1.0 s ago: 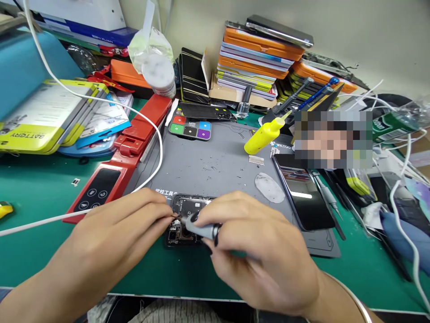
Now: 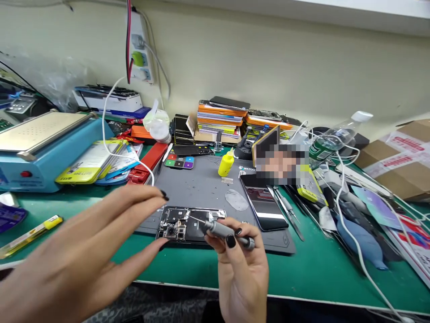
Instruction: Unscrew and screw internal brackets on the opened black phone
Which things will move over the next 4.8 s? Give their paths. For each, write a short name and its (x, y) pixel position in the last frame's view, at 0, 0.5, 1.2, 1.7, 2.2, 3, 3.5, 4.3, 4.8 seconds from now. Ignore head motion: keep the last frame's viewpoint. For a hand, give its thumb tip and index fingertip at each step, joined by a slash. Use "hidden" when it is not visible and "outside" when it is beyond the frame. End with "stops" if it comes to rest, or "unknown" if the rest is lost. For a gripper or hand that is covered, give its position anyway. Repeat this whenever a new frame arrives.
gray precision screwdriver: (225, 232) (212, 230) (193, 228) stops
left hand: (148, 233)/(161, 208) (148, 250)/(159, 229) (157, 245)/(158, 239) (157, 242)/(159, 239) (156, 242)/(160, 235) (158, 230)/(163, 221) (166, 226)/(169, 222) (161, 232)/(166, 222) (155, 229)/(163, 223)
right hand: (228, 233)/(237, 237) (215, 227)/(219, 230) (196, 226)/(199, 227) (191, 229)/(191, 227) (193, 229)/(194, 227) (190, 231)/(195, 230) stops

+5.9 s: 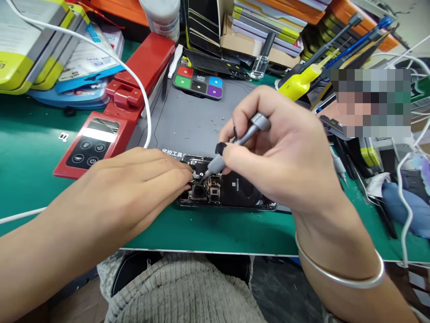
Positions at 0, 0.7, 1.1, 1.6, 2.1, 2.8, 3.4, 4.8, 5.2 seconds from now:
opened black phone: (225, 186) (225, 186) (225, 186) (225, 186) (225, 186) (226, 183) (269, 140) (236, 192) (236, 192)
gray precision screwdriver: (232, 148) (232, 152) (223, 152) (226, 146) (243, 147) hidden hidden (280, 199) (281, 201)
left hand: (184, 187)/(190, 189) (179, 195)/(192, 192) (177, 188)/(189, 191) (180, 189)/(186, 196) (170, 189)/(188, 187) (186, 179)/(207, 145) (218, 145)/(219, 148) (182, 200)/(193, 204) (185, 201)/(192, 206)
right hand: (226, 144)/(241, 137) (225, 150)/(242, 139) (212, 159)/(216, 154) (217, 149)/(223, 147) (237, 138)/(258, 120) (251, 196)/(258, 167) (318, 139)/(299, 150) (265, 199)/(259, 174) (260, 200)/(259, 171)

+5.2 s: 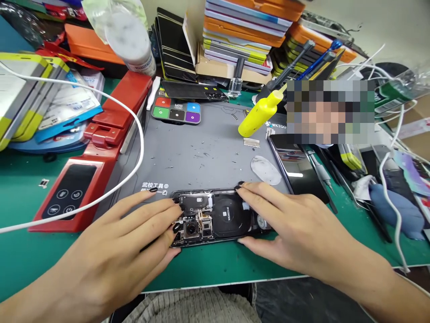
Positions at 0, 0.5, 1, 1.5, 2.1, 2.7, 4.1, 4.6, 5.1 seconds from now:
gray precision screwdriver: (263, 222) hidden (274, 165) (254, 205) (244, 207) (233, 241) (214, 238) (199, 239) (189, 250)
left hand: (164, 236)/(175, 238) (157, 194)/(166, 190) (172, 160)/(166, 175) (153, 209)/(157, 219) (165, 206)/(154, 197) (164, 228)/(162, 218) (160, 244)/(168, 226) (163, 250)/(171, 245) (163, 253)/(168, 242)

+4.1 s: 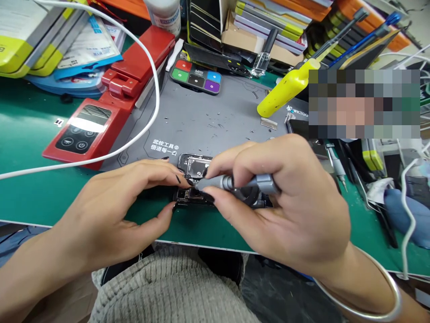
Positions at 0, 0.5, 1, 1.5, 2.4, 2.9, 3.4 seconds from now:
gray precision screwdriver: (232, 183) (215, 183) (207, 185) (207, 172) (210, 167) (210, 186) (206, 167)
left hand: (169, 195)/(178, 181) (171, 203)/(178, 200) (171, 204)/(176, 197) (170, 209)/(170, 198) (163, 192)/(174, 186) (180, 194)/(183, 183) (171, 194)/(174, 200)
right hand: (212, 180)/(237, 186) (194, 174)/(183, 177) (190, 170)/(196, 183) (179, 159)/(178, 164) (197, 165)/(195, 164) (207, 186)/(182, 193) (187, 174)/(175, 167)

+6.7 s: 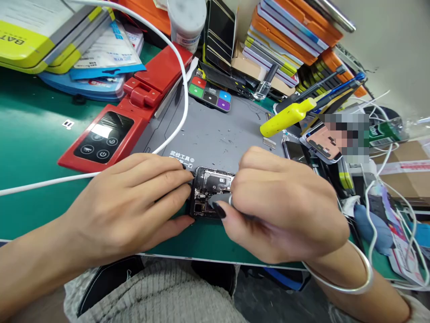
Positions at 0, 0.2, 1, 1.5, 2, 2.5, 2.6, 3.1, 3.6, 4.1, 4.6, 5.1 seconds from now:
opened black phone: (218, 192) (218, 192) (218, 192) (218, 192) (218, 192) (218, 192) (218, 192) (218, 192) (256, 195) (244, 187) (272, 136) (242, 167)
gray precision screwdriver: (222, 200) (221, 198) (342, 175) (326, 218) (316, 215) (342, 204) (343, 201) (354, 205) (392, 196) (395, 149) (381, 155) (325, 169)
left hand: (190, 207)/(188, 192) (189, 206)/(188, 192) (206, 216)/(213, 196) (203, 208)/(219, 204) unknown
right hand: (219, 198)/(246, 228) (209, 199)/(240, 221) (344, 166)/(384, 166) (303, 206)/(331, 219) (298, 204)/(323, 218) (318, 198)/(354, 206) (322, 198)/(358, 200) (327, 198)/(362, 199) (370, 181)/(371, 186) (370, 152)/(369, 143) (389, 140)/(308, 162) (288, 149)/(287, 183)

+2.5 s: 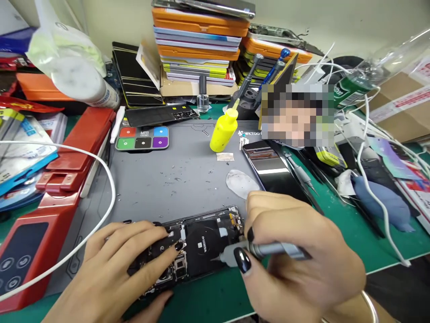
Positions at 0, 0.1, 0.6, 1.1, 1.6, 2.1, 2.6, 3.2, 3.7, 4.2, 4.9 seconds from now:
opened black phone: (191, 249) (191, 249) (191, 249) (188, 245) (196, 241) (194, 172) (177, 214) (181, 229) (188, 225) (198, 222) (186, 236)
gray precision screwdriver: (259, 252) (258, 247) (266, 254) (293, 241) (288, 167) (273, 183) (234, 207) (239, 216) (250, 205) (263, 205) (249, 197)
left hand: (156, 265)/(173, 256) (157, 267)/(172, 257) (176, 297)/(175, 260) unknown
right hand: (245, 241)/(258, 264) (248, 239)/(258, 257) (249, 241)/(261, 256) (272, 219)/(276, 224) (262, 180)/(258, 170) unknown

